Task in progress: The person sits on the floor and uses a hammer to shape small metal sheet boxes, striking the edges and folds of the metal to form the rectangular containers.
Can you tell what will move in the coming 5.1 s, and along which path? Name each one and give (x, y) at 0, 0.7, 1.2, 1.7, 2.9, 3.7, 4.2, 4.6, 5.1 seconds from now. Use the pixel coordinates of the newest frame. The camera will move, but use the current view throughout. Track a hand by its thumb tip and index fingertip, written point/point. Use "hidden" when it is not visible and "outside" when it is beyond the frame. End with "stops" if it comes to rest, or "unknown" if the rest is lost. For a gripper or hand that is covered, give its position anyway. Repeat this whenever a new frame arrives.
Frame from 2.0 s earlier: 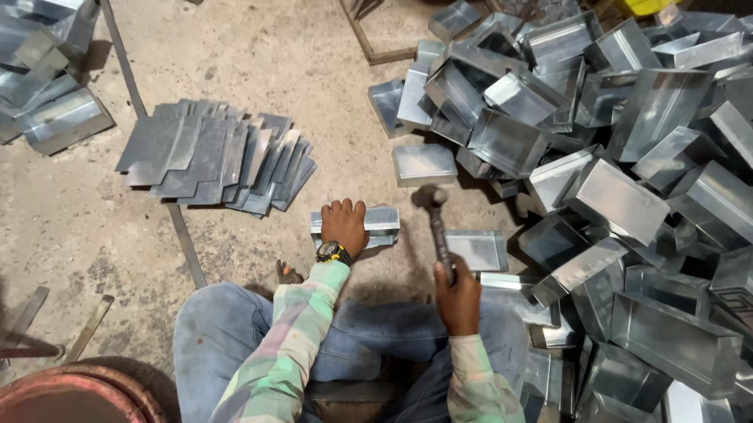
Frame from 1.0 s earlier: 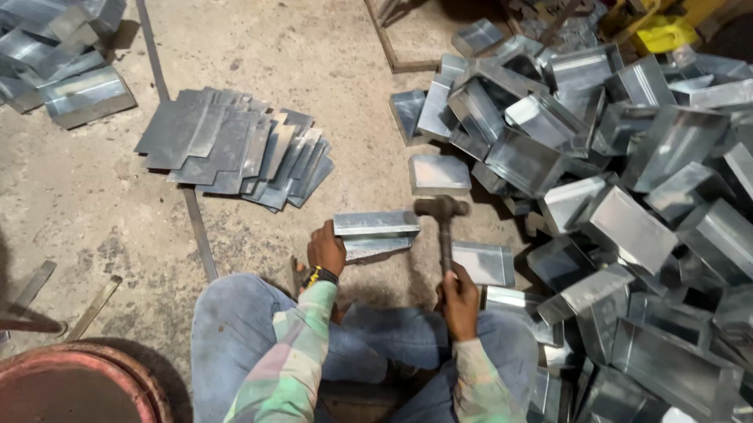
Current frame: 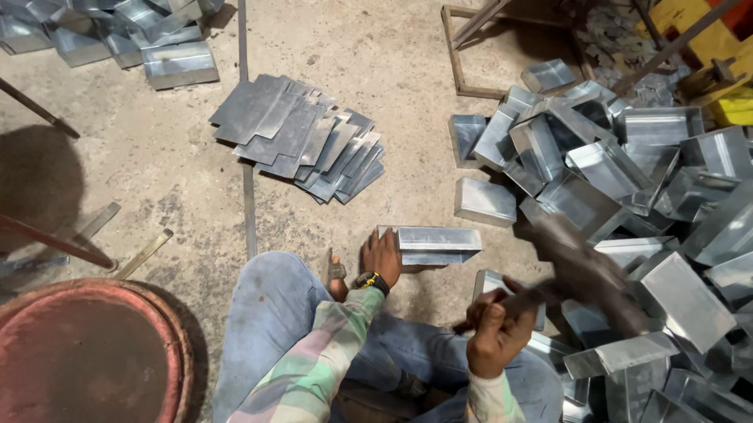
ball-peen hammer: (544, 288) (426, 252) (427, 253) (444, 253) (497, 262) (481, 253) (468, 260) (462, 260) (460, 263)
sheet metal box: (437, 243) (433, 239) (432, 237) (428, 240) (392, 233) (402, 233) stops
left hand: (400, 254)/(389, 230) (393, 250)/(385, 225) (394, 250)/(384, 226) (390, 250)/(385, 228) (427, 244)/(420, 226) (420, 242)/(419, 227) stops
right hand: (496, 303)/(506, 281) (427, 294)/(436, 263) (435, 292)/(442, 263) (443, 297)/(452, 271) (482, 294)/(500, 278) (469, 290)/(485, 267) (461, 295)/(476, 273) (457, 298)/(470, 275) (460, 294)/(476, 271)

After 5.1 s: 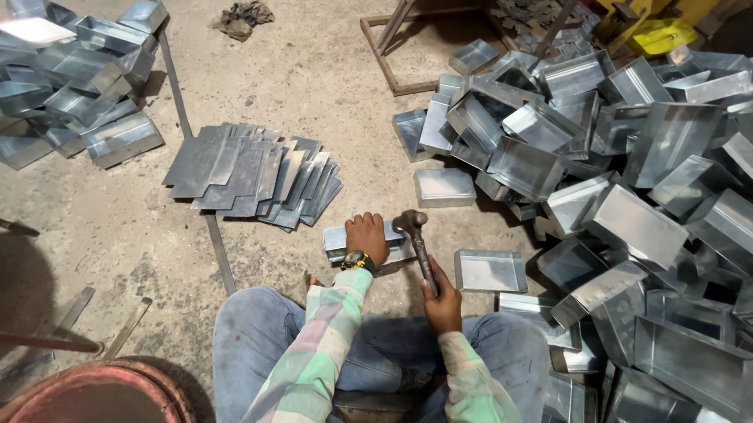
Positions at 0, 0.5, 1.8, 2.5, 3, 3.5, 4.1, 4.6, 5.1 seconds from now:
ball-peen hammer: (420, 249) (442, 250) (385, 252) (415, 237) (453, 278) (436, 281) (437, 283) (428, 284) (426, 283)
sheet metal box: (365, 239) (370, 237) (387, 232) (365, 235) (377, 248) (234, 107) hidden hidden hidden
left hand: (380, 240)/(377, 225) (334, 244)/(324, 225) (353, 252)/(342, 237) (372, 223)/(372, 219) (377, 254)/(372, 224) (168, 105)/(180, 111) (352, 225)/(341, 226) (345, 233)/(344, 233) (394, 224)/(387, 209)
right hand: (427, 278)/(436, 253) (435, 285)/(445, 266) (386, 285)/(395, 263) (420, 272)/(428, 241) (453, 298)/(459, 280) (439, 297)/(443, 280) (442, 308)/(445, 286) (434, 310)/(437, 297) (429, 302)/(434, 290)

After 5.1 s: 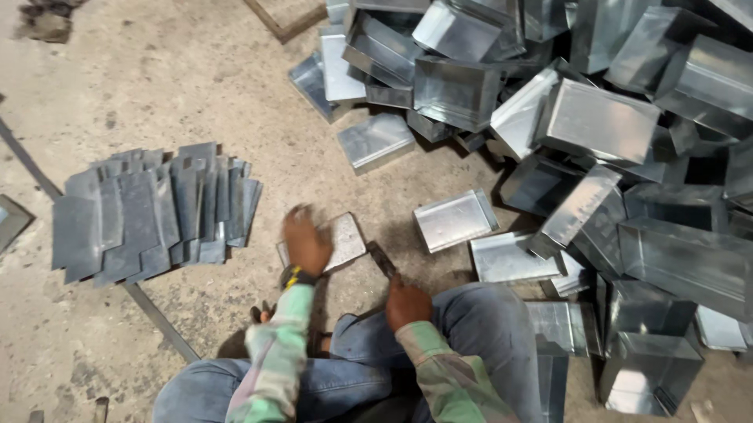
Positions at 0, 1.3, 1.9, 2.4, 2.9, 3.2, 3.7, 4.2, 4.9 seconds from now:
ball-peen hammer: (389, 269) (414, 260) (385, 242) (401, 235) (391, 236) (379, 227) (404, 228) (397, 229) (397, 238)
sheet metal box: (455, 220) (333, 234) (334, 223) (332, 217) (338, 234) (339, 242) (340, 246) (333, 233) (327, 215)
left hand: (330, 224)/(317, 210) (334, 258)/(320, 248) (333, 222)/(299, 202) (331, 220)/(302, 197) (343, 249)/(311, 214) (344, 260)/(313, 220) (321, 223)/(309, 223) (343, 241)/(322, 205) (342, 221)/(315, 189)
right hand: (398, 290)/(401, 273) (419, 282)/(428, 272) (390, 270)/(390, 250) (406, 269)/(405, 260) (399, 269)/(400, 251) (385, 252)/(385, 241) (403, 249)/(402, 252) (391, 254)/(398, 251) (398, 258)/(398, 261)

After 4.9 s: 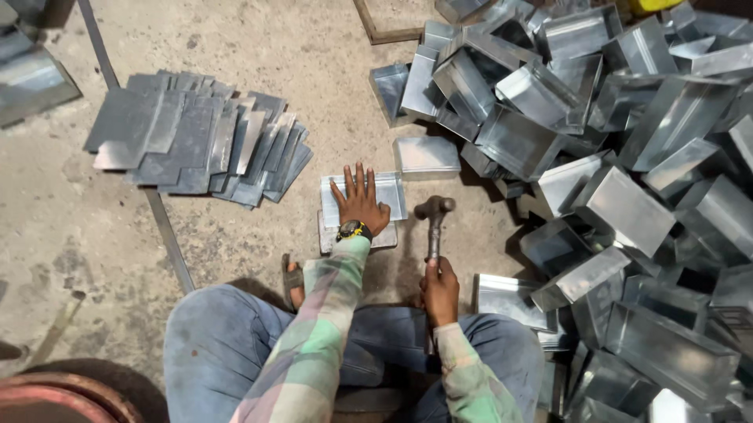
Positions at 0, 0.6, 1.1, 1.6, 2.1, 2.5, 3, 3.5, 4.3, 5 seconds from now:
ball-peen hammer: (434, 237) (440, 222) (422, 225) (460, 222) (421, 226) (431, 227) (447, 261) (366, 236) (413, 231) (417, 234)
sheet metal box: (364, 197) (360, 213) (357, 226) (356, 212) (359, 216) (359, 217) (375, 212) (380, 208) (353, 217) (357, 218)
left hand: (382, 207)/(367, 169) (382, 225)/(366, 181) (362, 205)/(364, 194) (371, 223)/(363, 204) (372, 224)/(367, 205) (372, 221)/(367, 200) (335, 229)/(327, 210) (343, 228)/(329, 206) (355, 205)/(356, 201) (336, 216)/(339, 180)
right hand: (431, 255)/(427, 259) (437, 255)/(430, 248) (421, 250)/(422, 245) (450, 251)/(444, 244) (423, 253)/(427, 257) (435, 253)/(428, 267) (425, 279)/(417, 281) (367, 262)/(378, 260) (417, 269)/(423, 241) (421, 276)/(429, 242)

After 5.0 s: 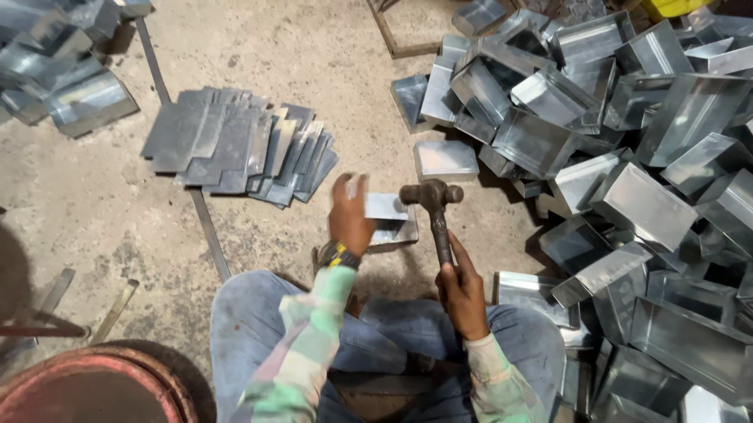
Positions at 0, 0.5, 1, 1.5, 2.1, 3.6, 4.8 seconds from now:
ball-peen hammer: (439, 229) (456, 230) (439, 231) (431, 229) (398, 239) (471, 227) (487, 232)
sheet metal box: (381, 216) (379, 218) (376, 216) (383, 216) (388, 215) (403, 213) (368, 222)
left hand: (361, 214)/(365, 180) (348, 226)/(346, 203) (346, 224)/(345, 203) (353, 229)/(348, 206) (361, 232)/(351, 212) (375, 233)/(366, 216) (375, 219)/(377, 209)
right hand: (443, 269)/(450, 237) (453, 267)/(467, 234) (439, 265)/(446, 235) (435, 265)/(442, 235) (410, 273)/(414, 241) (446, 275)/(476, 236) (480, 278)/(501, 244)

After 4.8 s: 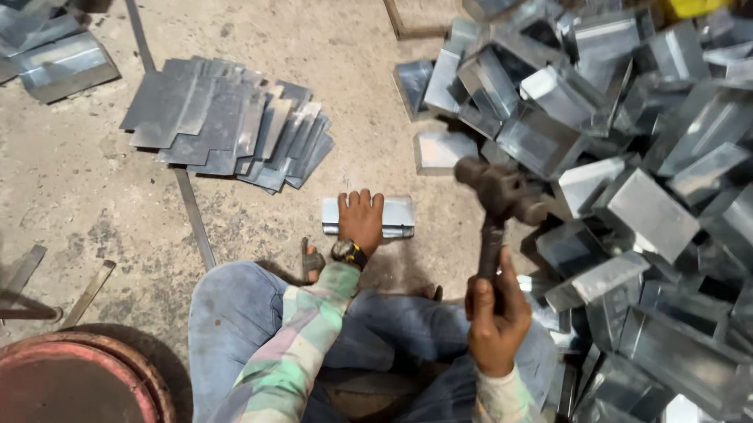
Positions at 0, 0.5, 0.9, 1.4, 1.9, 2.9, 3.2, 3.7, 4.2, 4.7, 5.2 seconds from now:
ball-peen hammer: (492, 235) (443, 230) (445, 231) (477, 222) (447, 232) (475, 253) (465, 257) (426, 272) (424, 266) (426, 267) (426, 277)
sheet metal box: (367, 214) (369, 212) (374, 214) (384, 219) (384, 215) (230, 37) hidden hidden hidden hidden hidden
sheet metal box: (445, 152) (445, 152) (445, 152) (445, 152) (445, 152) (445, 152) (445, 152) (445, 152) (456, 156) (458, 171) (391, 229)
rectangular steel anvil block: (374, 229) (374, 229) (374, 229) (374, 229) (374, 229) (374, 229) (374, 229) (380, 225) (387, 221) (387, 221) hidden
left hand: (374, 212)/(377, 201) (374, 209)/(376, 199) (331, 215)/(304, 195) (381, 204)/(380, 200) (379, 201)/(381, 197) (234, 82)/(242, 83) (231, 100)/(202, 95) (403, 221)/(400, 204) (426, 180)/(439, 143) (439, 168)/(429, 169) (345, 203)/(353, 229)
right hand: (482, 282)/(505, 249) (442, 266)/(451, 239) (445, 264)/(454, 241) (466, 263)/(484, 235) (449, 269)/(457, 243) (466, 269)/(477, 255) (459, 276)/(469, 261) (425, 294)/(428, 276) (425, 294)/(426, 272) (419, 290)/(428, 268) (423, 295)/(428, 276)

